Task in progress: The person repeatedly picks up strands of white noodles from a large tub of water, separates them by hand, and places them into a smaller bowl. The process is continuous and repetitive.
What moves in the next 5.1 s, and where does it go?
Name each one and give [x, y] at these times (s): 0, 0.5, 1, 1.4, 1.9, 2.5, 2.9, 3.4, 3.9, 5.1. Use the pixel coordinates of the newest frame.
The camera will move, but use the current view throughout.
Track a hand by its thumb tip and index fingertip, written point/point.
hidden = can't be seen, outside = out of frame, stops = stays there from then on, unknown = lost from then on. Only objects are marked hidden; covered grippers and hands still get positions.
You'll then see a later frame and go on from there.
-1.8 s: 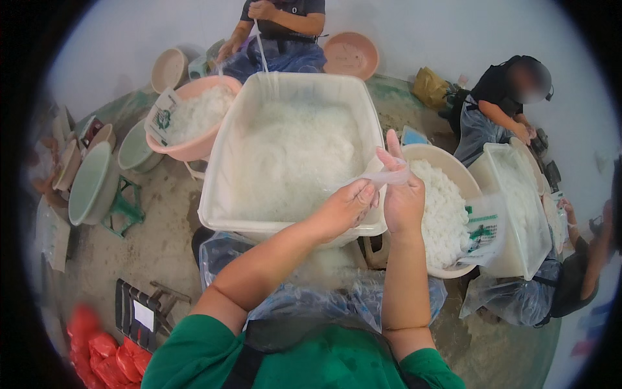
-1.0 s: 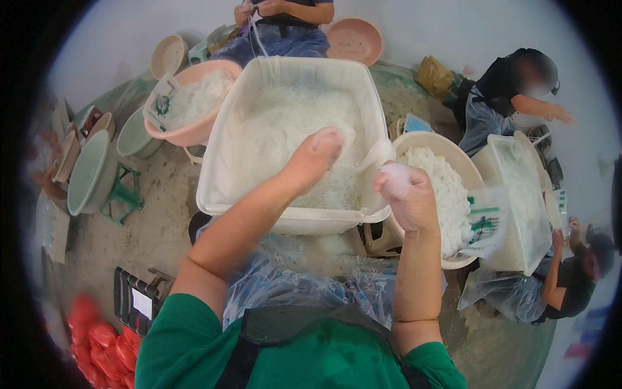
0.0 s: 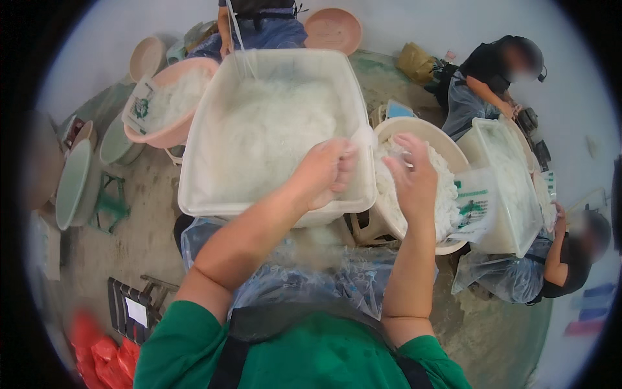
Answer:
bunch of white noodle strands: [358, 144] [371, 172] [352, 170] [386, 159] [420, 155] [338, 147] [316, 125] [317, 177] [374, 111] [369, 144]
left hand: [345, 146]/[336, 155] [361, 200]/[351, 192] [351, 155]/[334, 172] [338, 166]/[346, 173] [323, 174]/[321, 185] [323, 101]/[337, 123] [214, 93]/[217, 99] [257, 117]/[260, 126] [314, 149]/[320, 157] [341, 119]/[329, 122]
right hand: [385, 161]/[392, 144] [364, 166]/[355, 160] [353, 175]/[352, 169] [423, 153]/[411, 140] [446, 148]/[439, 141] [348, 153]/[344, 156] [346, 136]/[348, 138] [340, 192]/[342, 188] [391, 93]/[376, 100] [356, 147]/[340, 139]

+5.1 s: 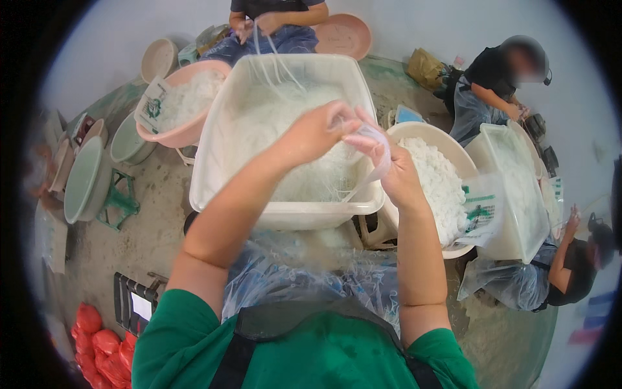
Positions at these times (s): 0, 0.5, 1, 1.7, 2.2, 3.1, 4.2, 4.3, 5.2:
bunch of white noodle strands: [379, 146] [381, 156] [345, 143] [368, 157] [398, 109] [379, 145] [385, 159] [372, 161] [306, 216]
left hand: [352, 122]/[341, 125] [356, 132]/[367, 140] [271, 119]/[275, 127] [283, 129]/[283, 139] [342, 167]/[347, 173] [363, 180]/[355, 159] [345, 198]/[344, 190] [360, 181]/[364, 166] [288, 214]/[292, 215]
right hand: [366, 149]/[351, 141] [374, 140]/[359, 135] [368, 155]/[371, 149] [357, 132]/[350, 139] [431, 76]/[406, 76] [375, 137]/[370, 137] [382, 159]/[374, 157] [379, 161]/[373, 157] [351, 209]/[352, 208]

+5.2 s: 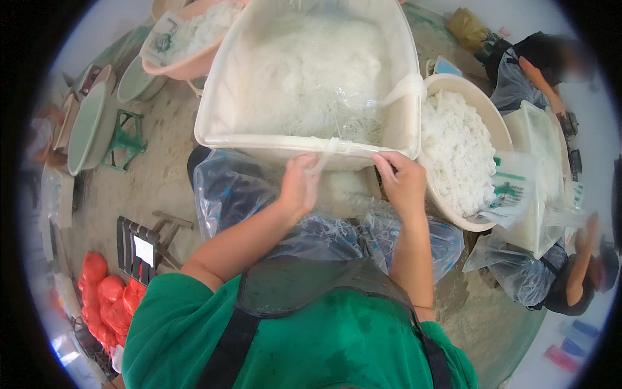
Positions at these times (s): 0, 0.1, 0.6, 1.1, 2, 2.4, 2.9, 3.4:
bunch of white noodle strands: [326, 156] [329, 148] [390, 128] [400, 97] [422, 112] [426, 119] [347, 155] [359, 143]
left hand: [306, 153]/[311, 154] [326, 152]/[333, 156] [400, 101]/[378, 103] [404, 115]/[399, 112] [366, 138]/[365, 130] [387, 128]/[390, 135] [329, 146]/[333, 154] [365, 138]/[367, 149]
right hand: [382, 156]/[382, 154] [372, 148]/[373, 146] [368, 103]/[360, 78] [404, 87]/[390, 78] [423, 108]/[416, 105] [481, 107]/[473, 92] [489, 122]/[500, 110] [370, 125]/[355, 116]

